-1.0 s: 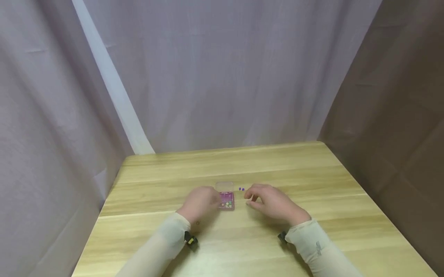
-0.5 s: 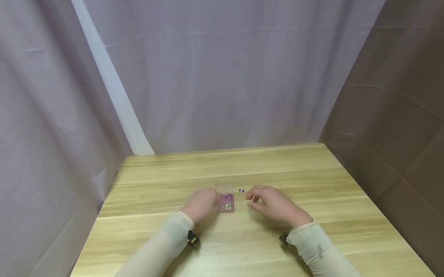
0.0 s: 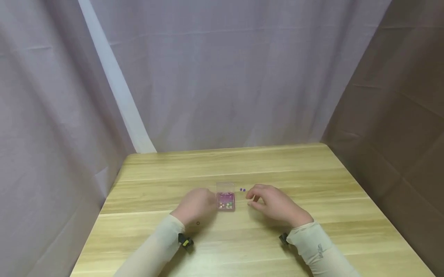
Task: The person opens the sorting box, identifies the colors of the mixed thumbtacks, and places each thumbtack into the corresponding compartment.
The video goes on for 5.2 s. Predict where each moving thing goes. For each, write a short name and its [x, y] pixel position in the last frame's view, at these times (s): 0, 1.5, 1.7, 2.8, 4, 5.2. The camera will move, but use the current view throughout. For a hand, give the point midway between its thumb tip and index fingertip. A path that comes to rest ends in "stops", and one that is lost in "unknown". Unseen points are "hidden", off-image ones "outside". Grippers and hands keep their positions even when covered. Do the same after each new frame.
copper-colored thumbtack: [198, 223] [202, 220] [209, 208] [222, 203] stops
orange thumbtack: hidden [191, 201] hidden hidden [191, 199] [218, 194]
left hand: [222, 206] [208, 220] [215, 211] [229, 202] [201, 200] [226, 194]

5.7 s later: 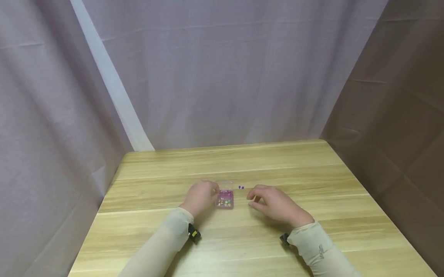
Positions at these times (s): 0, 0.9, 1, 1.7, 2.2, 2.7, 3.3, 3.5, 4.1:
orange thumbtack: hidden hidden hidden [194, 196] [195, 196] [198, 193] [217, 192] [219, 192] [220, 194]
left hand: [227, 194] [224, 194] [219, 192] [201, 196] [203, 197] [205, 195] [225, 192] [227, 193] [228, 195]
right hand: [255, 200] [256, 201] [256, 201] [254, 200] [255, 200] [255, 201] [256, 202] [257, 202] [261, 193]

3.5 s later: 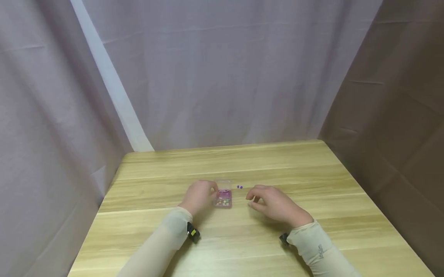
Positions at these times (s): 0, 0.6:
right hand: [255, 201] [259, 192]

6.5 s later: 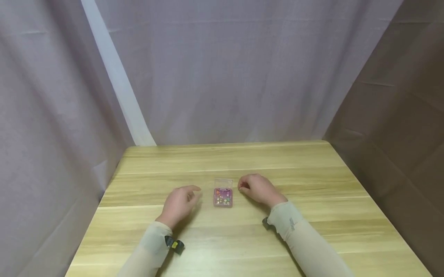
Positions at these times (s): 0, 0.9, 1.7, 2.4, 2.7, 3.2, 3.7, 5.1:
purple thumbtack: [239, 187] [225, 192] [225, 192] [225, 194] [225, 194] [225, 194] hidden hidden
left hand: [209, 192] [208, 192] [209, 191] [220, 175] [224, 178] [225, 179] [226, 184] [229, 197]
right hand: [246, 189] [233, 194] [233, 193] [240, 196] stops

